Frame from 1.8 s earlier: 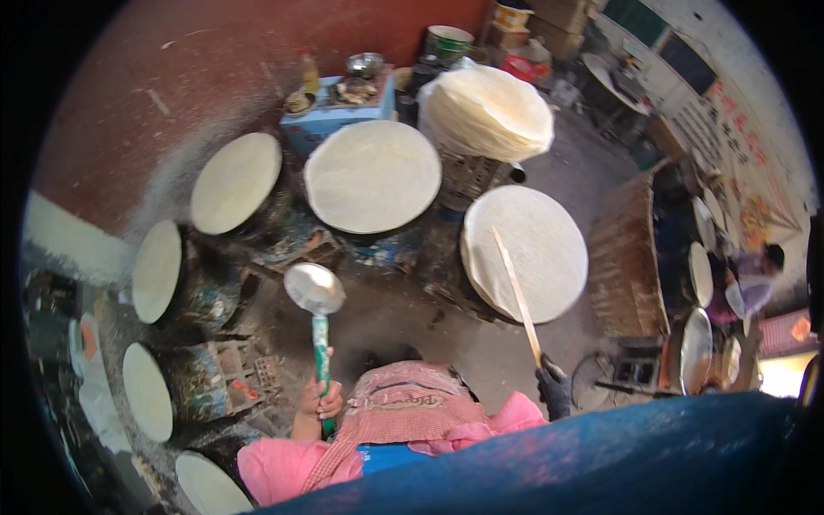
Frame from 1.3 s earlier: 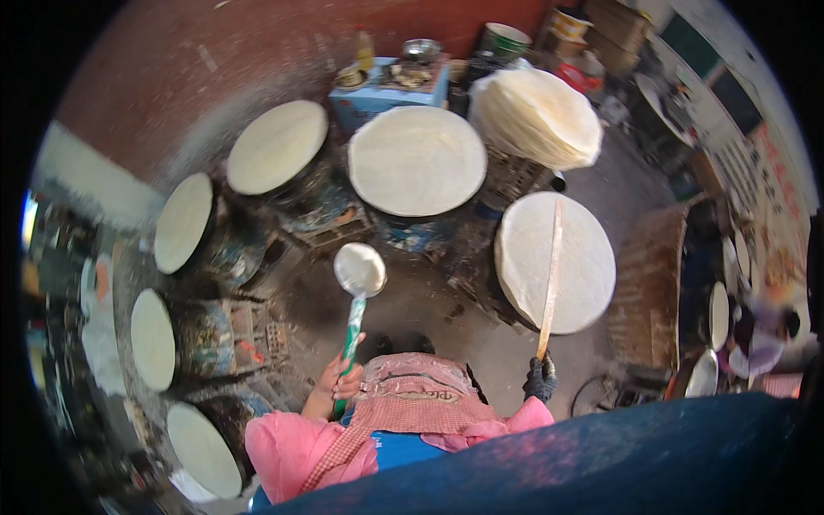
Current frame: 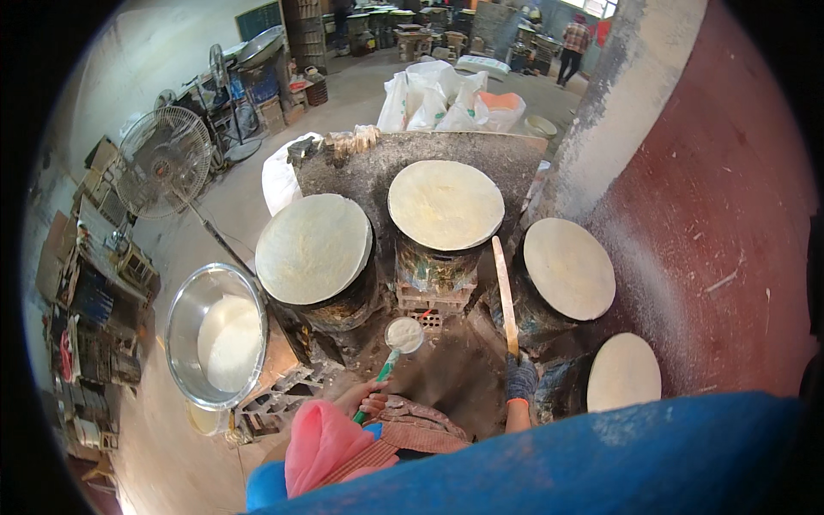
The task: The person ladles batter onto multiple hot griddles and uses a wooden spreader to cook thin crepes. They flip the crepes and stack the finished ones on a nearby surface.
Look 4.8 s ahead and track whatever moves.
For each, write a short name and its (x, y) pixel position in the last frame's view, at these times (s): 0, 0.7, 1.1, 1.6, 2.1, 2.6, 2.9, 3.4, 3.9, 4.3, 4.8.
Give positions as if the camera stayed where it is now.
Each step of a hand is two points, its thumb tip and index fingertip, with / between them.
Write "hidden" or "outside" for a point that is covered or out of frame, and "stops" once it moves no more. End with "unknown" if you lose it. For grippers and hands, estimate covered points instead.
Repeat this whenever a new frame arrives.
metal ladle with green handle: (389, 363) (382, 327) (381, 327) (394, 325) (484, 375) (542, 458) (537, 454) (520, 462) (344, 418) (226, 379) (234, 370)
long wooden spreader: (506, 299) (418, 256) (412, 249) (601, 378) (739, 482) hidden hidden outside (517, 332) (251, 341) (262, 350)
thin round crepe: (445, 205) (445, 205) (446, 203) (528, 149) (701, 425) outside outside hidden hidden hidden hidden
left hand: (383, 383)/(387, 384) (375, 352)/(376, 353) (374, 350)/(377, 354) (380, 351)/(382, 352) (467, 392)/(471, 396) (515, 464)/(517, 469) (516, 461)/(518, 466) (494, 476)/(503, 477) (349, 452)/(350, 433) (238, 389)/(237, 387) (242, 375)/(241, 378)
right hand: (511, 358)/(518, 357) (472, 301)/(475, 284) (467, 244)/(461, 238) (566, 186)/(568, 190) (698, 468)/(692, 473) outside outside outside (539, 410)/(539, 407) (275, 334)/(282, 327) (288, 351)/(299, 341)

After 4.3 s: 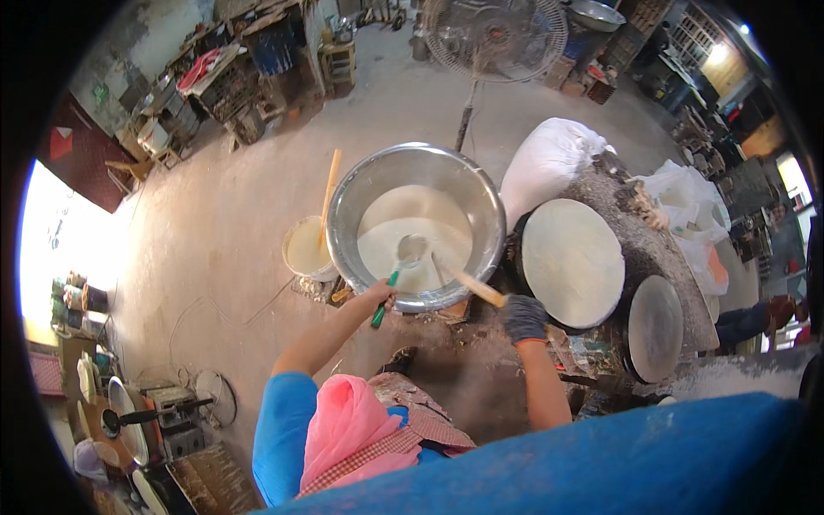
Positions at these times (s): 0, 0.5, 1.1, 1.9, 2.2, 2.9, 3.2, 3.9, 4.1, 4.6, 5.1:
metal ladle with green handle: (397, 273) (403, 266) (386, 29) (428, 224) (563, 263) (668, 330) (667, 310) (615, 314) (611, 314) (613, 317) (606, 320)
long wooden spreader: (474, 285) (460, 289) (544, 126) (476, 286) (567, 307) (666, 371) (678, 366) (662, 329) (665, 358) (652, 318) (661, 360)
left hand: (400, 293)/(400, 289) (408, 278)/(404, 279) (387, 71)/(382, 47) (419, 232)/(425, 232) (549, 279)/(553, 278) (662, 340)/(664, 329) (649, 313)/(663, 307) (588, 328)/(603, 312) (584, 329)/(599, 312) (588, 337)/(601, 318) (584, 346)/(597, 324)
right hand: (507, 308)/(516, 306) (491, 321)/(504, 321) (570, 242)/(578, 235) (501, 354)/(509, 349) (552, 388)/(554, 385) (635, 423)/(639, 422) (640, 398)/(639, 396) (640, 369)/(639, 367) (635, 370)/(633, 369) (638, 370)/(637, 366) (650, 367)/(651, 367)

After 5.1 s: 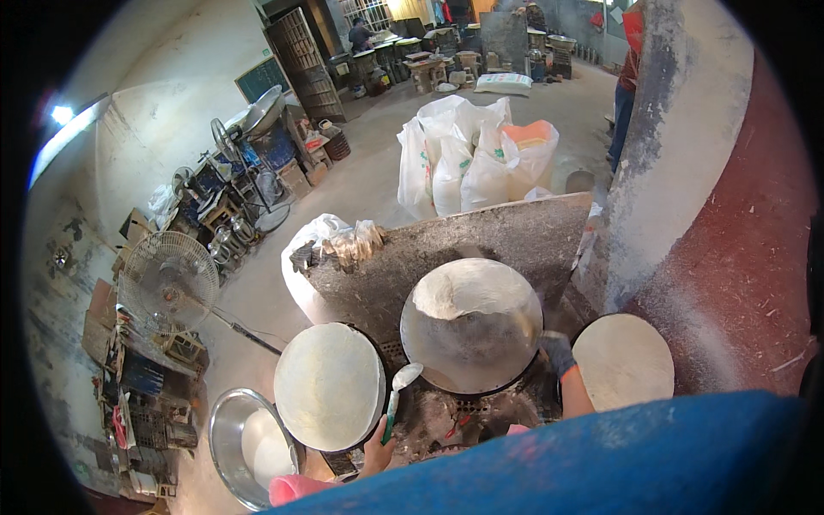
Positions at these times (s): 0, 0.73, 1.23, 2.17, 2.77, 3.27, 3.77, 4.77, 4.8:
metal ladle with green handle: (394, 398) (395, 405) (392, 434) (378, 452) (334, 472) (344, 461) (361, 455) (361, 444) (359, 444)
long wooden spreader: (525, 324) (465, 333) (468, 339) (510, 375) (480, 398) (492, 372) (452, 380) (536, 332) (528, 339)
left hand: (394, 439)/(383, 415) (395, 448)/(382, 424) (393, 475)/(378, 450) (374, 494)/(368, 470) (325, 506)/(331, 481) (339, 496)/(344, 474) (361, 486)/(362, 473) (363, 475)/(363, 460) (361, 475)/(361, 459)
right hand: (520, 347)/(522, 344) (519, 344)/(515, 343) (525, 337)/(522, 335) (578, 378)/(581, 382) (483, 447)/(488, 449) (488, 429)/(492, 426) (490, 433)/(496, 430) (520, 388)/(515, 388) (513, 394)/(511, 392)

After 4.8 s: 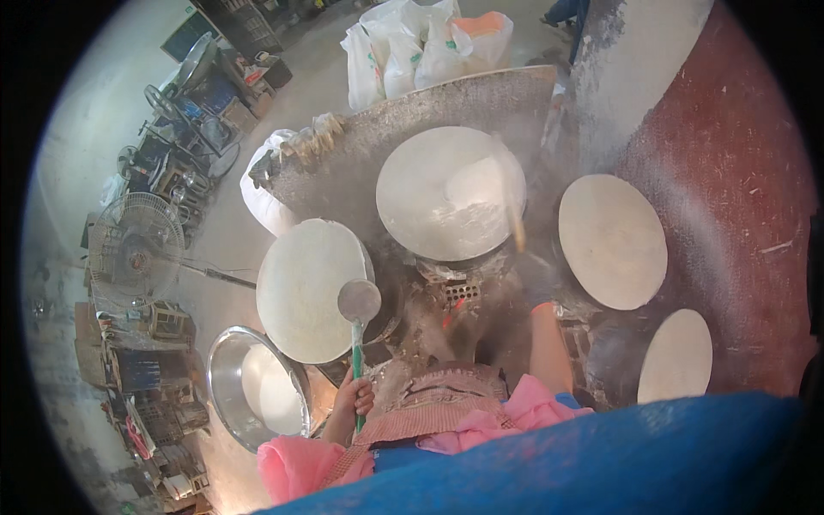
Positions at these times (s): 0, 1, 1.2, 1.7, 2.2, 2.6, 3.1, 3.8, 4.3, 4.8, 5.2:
metal ladle with green handle: (358, 342) (400, 242) (430, 246) (403, 304) (414, 347) (474, 422) (516, 507) (531, 479) (546, 506) (547, 513) (510, 514)
long wooden spreader: (512, 200) (518, 213) (467, 243) (482, 251) (544, 292) (571, 469) outside hidden hidden outside outside
left hand: (369, 377)/(365, 360) (416, 259)/(409, 254) (441, 257)/(437, 257) (400, 315)/(415, 310) (405, 356)/(406, 363) (458, 420)/(471, 429) (506, 503)/(509, 513) (518, 478)/(524, 482) (528, 508)/outside outside outside
right hand: (508, 259)/(505, 258) (531, 280)/(538, 276) (499, 309)/(505, 304) (513, 308)/(522, 301) (527, 374)/(537, 374) (511, 503)/(516, 504) outside unknown

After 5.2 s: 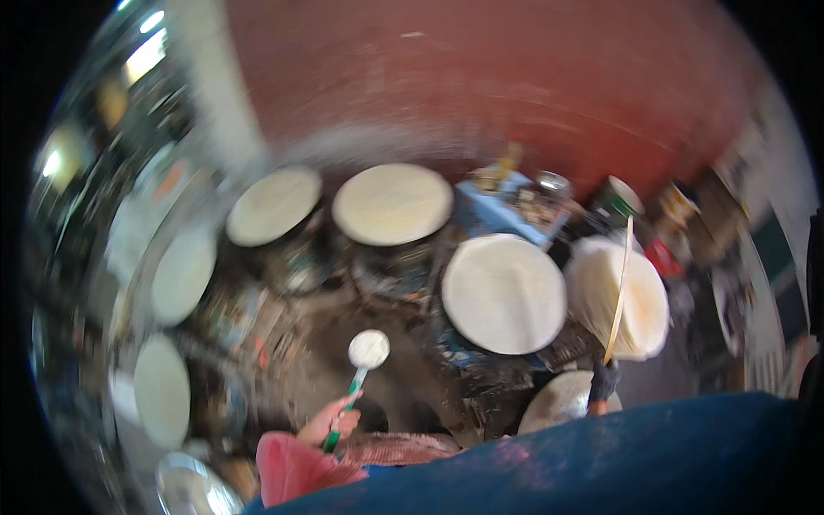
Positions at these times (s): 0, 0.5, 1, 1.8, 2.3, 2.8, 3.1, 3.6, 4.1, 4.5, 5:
metal ladle with green handle: (355, 385) (271, 495) outside hidden outside (162, 503) (257, 468) (566, 446) (599, 415) (513, 403) (498, 407)
long wooden spreader: (621, 294) (285, 380) outside (154, 503) (198, 501) (220, 472) (334, 472) (567, 514) (580, 470) (591, 464) (585, 433)
left hand: (352, 400)/(364, 396) (289, 505)/(286, 501) outside unknown
right hand: (597, 355)/(602, 357) (358, 382)/(360, 374) (226, 489)/(225, 480) (191, 507)/(191, 496) (236, 499)/(237, 492) (282, 510)/(291, 499) outside/(395, 509) outside (540, 508)/(543, 507) (548, 486)/(548, 485) (542, 480)/(547, 478)

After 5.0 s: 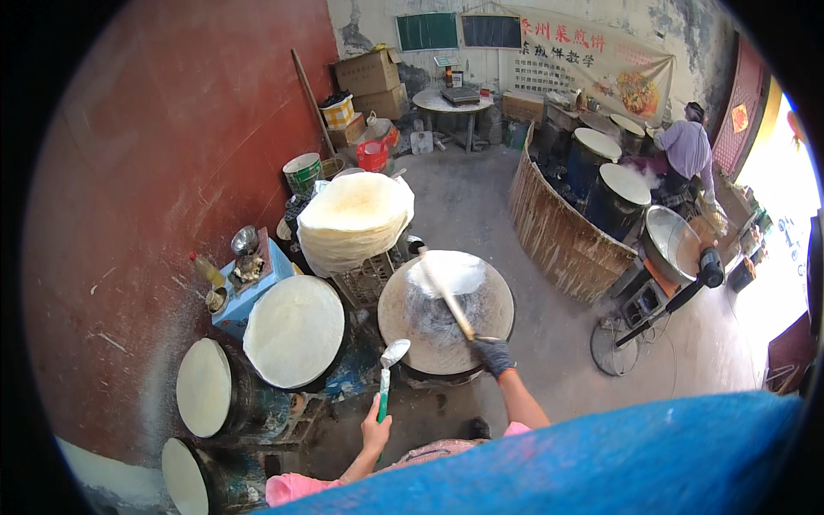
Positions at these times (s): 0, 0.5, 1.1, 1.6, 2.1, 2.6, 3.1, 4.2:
metal ladle with green handle: (385, 376) (387, 389) (390, 392) (381, 413) (380, 441) (375, 455) (381, 473) (362, 488)
long wooden spreader: (447, 296) (477, 276) (434, 312) (439, 308) (434, 296) (431, 302) (435, 304) (472, 360)
left hand: (388, 419)/(377, 399) (400, 431)/(383, 413) (409, 432)/(388, 414) (408, 447)/(384, 432) (408, 466)/(389, 456) (407, 478)/(394, 473) (407, 492)/(396, 487) (378, 511)/(369, 497)
right hand: (482, 348)/(485, 341) (502, 319)/(500, 319) (492, 322)/(491, 323) (492, 308)/(489, 304) (488, 289)/(489, 291) (489, 294)/(490, 295) (493, 292)/(489, 293) (493, 418)/(496, 411)

